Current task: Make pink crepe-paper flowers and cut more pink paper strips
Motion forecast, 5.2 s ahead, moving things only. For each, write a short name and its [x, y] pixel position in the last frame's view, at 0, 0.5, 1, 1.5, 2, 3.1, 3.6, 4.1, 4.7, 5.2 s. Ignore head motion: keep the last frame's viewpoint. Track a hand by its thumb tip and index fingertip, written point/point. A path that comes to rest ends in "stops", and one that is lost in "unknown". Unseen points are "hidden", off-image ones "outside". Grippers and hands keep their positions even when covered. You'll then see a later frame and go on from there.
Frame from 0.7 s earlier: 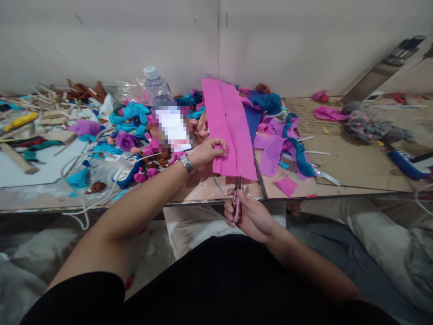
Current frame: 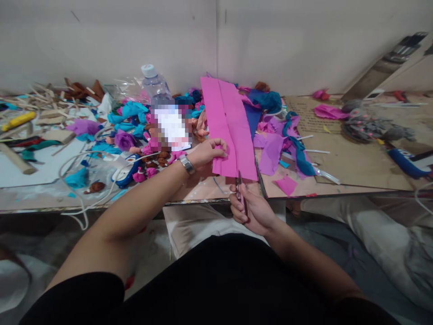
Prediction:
folded pink crepe-paper sheet: [228, 126] [229, 127] [229, 128] [229, 128] [228, 127] [237, 137] stops
pink-handled thread snips: [242, 195] [242, 195] [242, 195] [242, 196] [243, 196] [246, 209] [248, 214] [249, 214] [246, 215] [247, 212]
left hand: [229, 157]/[223, 151] [229, 158]/[224, 152] [229, 158]/[224, 152] [229, 158]/[224, 152] [231, 157]/[225, 151] [226, 194]/[243, 168] [231, 196]/[246, 179] [232, 196]/[244, 192] stops
right hand: [238, 182]/[234, 191] [238, 182]/[236, 192] [238, 182]/[235, 192] [237, 182]/[235, 193] [239, 182]/[236, 194] [245, 198]/[239, 208] [247, 204]/[242, 215] [247, 203]/[240, 213] [245, 201]/[236, 212] [245, 197]/[238, 209]

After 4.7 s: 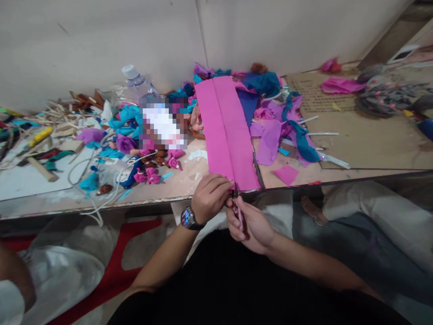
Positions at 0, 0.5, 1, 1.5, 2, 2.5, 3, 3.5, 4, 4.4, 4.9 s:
pink-handled thread snips: [239, 209] [240, 205] [241, 205] [242, 204] [241, 206] [242, 202] [242, 202] [241, 202] [241, 199] [241, 199] [242, 202]
right hand: [237, 194]/[230, 206] [236, 191]/[232, 203] [238, 192]/[233, 203] [239, 193]/[235, 203] [238, 193]/[232, 204] [238, 190]/[234, 201] [237, 189]/[234, 201] [236, 189]/[233, 201] [237, 188]/[240, 211] [238, 187]/[240, 208] [238, 188]/[240, 207]

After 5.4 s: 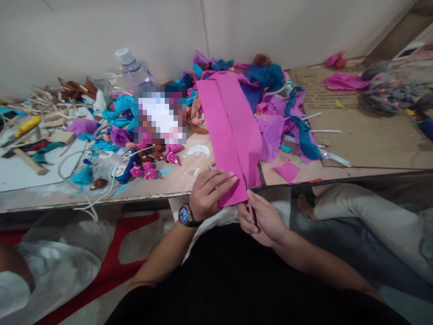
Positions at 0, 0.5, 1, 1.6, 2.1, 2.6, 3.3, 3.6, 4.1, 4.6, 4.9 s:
folded pink crepe-paper sheet: [231, 135] [232, 139] [230, 143] stops
pink-handled thread snips: [249, 200] [248, 203] [244, 199] [251, 195] [242, 211] [242, 197] [245, 193] [244, 195] [246, 202] [242, 199] [242, 197]
left hand: [228, 190]/[238, 179] [227, 190]/[239, 180] [228, 194]/[238, 183] [228, 189]/[239, 177] [221, 184]/[232, 171] [224, 187]/[233, 176] [226, 190]/[233, 176] [238, 206]/[235, 176] [229, 189]/[236, 174] [225, 188]/[234, 177] [226, 189]/[234, 179]
right hand: [246, 189]/[247, 204] [245, 195]/[245, 212] [242, 190]/[241, 204] [248, 187]/[246, 201] [240, 200]/[236, 209] [239, 190]/[235, 204] [241, 187]/[238, 200] [241, 189]/[239, 203] [242, 193]/[244, 204] [239, 191]/[237, 207] [239, 188]/[237, 205]

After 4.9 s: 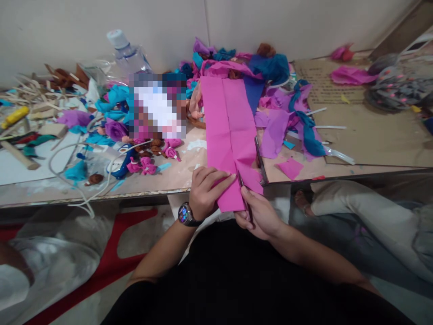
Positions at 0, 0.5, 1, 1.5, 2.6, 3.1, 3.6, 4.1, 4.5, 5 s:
folded pink crepe-paper sheet: [231, 140] [231, 140] [232, 140] [232, 143] [232, 150] stops
pink-handled thread snips: [244, 194] [244, 194] [246, 192] [244, 185] [248, 184] [246, 184] [294, 204] [288, 169] [289, 170] [302, 179]
left hand: [227, 185]/[236, 176] [227, 187]/[237, 176] [227, 187]/[238, 178] [228, 189]/[241, 180] [222, 182]/[234, 172] [222, 183]/[234, 174] [217, 180]/[228, 171] [218, 180]/[229, 171] [220, 181]/[230, 172] [221, 183]/[233, 174]
right hand: [242, 185]/[239, 203] [240, 187]/[238, 200] [243, 181]/[237, 195] [242, 179]/[239, 196] [244, 183]/[237, 189] [244, 186]/[239, 192] [280, 202]/[284, 217] [271, 172]/[264, 180] [274, 172]/[266, 176] [311, 172]/[281, 179]

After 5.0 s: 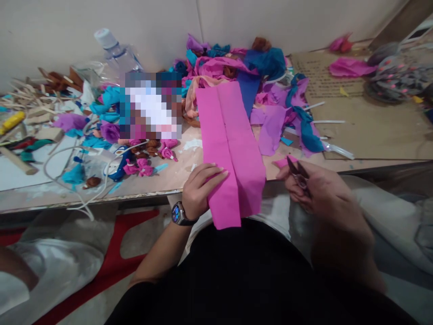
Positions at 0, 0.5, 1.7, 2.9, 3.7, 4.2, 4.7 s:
pink-handled thread snips: [298, 176] [253, 196] [253, 205] [242, 183] [244, 178] [245, 184] [244, 193]
left hand: [218, 182]/[229, 173] [218, 182]/[227, 171] [223, 192]/[229, 172] [222, 186]/[231, 178] [225, 189]/[231, 178] [222, 189]/[230, 177] [218, 187]/[226, 175]
right hand: [308, 169]/[278, 177] [252, 187]/[237, 196] [255, 199]/[244, 201] [238, 185]/[229, 188] [242, 181]/[235, 185] [245, 185]/[234, 194] [244, 188]/[236, 206]

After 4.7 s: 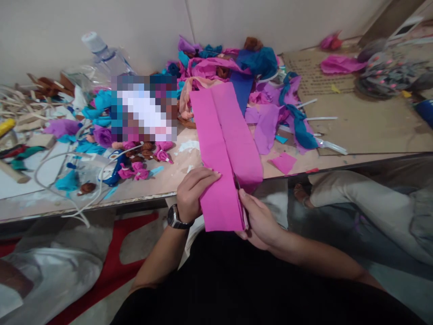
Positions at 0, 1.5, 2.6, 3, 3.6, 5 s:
folded pink crepe-paper sheet: [225, 153] [227, 155] [229, 161] [228, 161] [228, 161] [231, 166]
pink-handled thread snips: [240, 192] [238, 179] [243, 194] [242, 191] stops
left hand: [214, 187]/[222, 175] [216, 191]/[225, 183] [220, 187]/[233, 179] [220, 190]/[233, 182] [220, 192]/[233, 184] [218, 186]/[232, 177]
right hand: [240, 188]/[233, 206] [236, 179]/[226, 183] [240, 189]/[234, 197] [239, 184]/[233, 193] [236, 184]/[234, 193] [239, 186]/[232, 193]

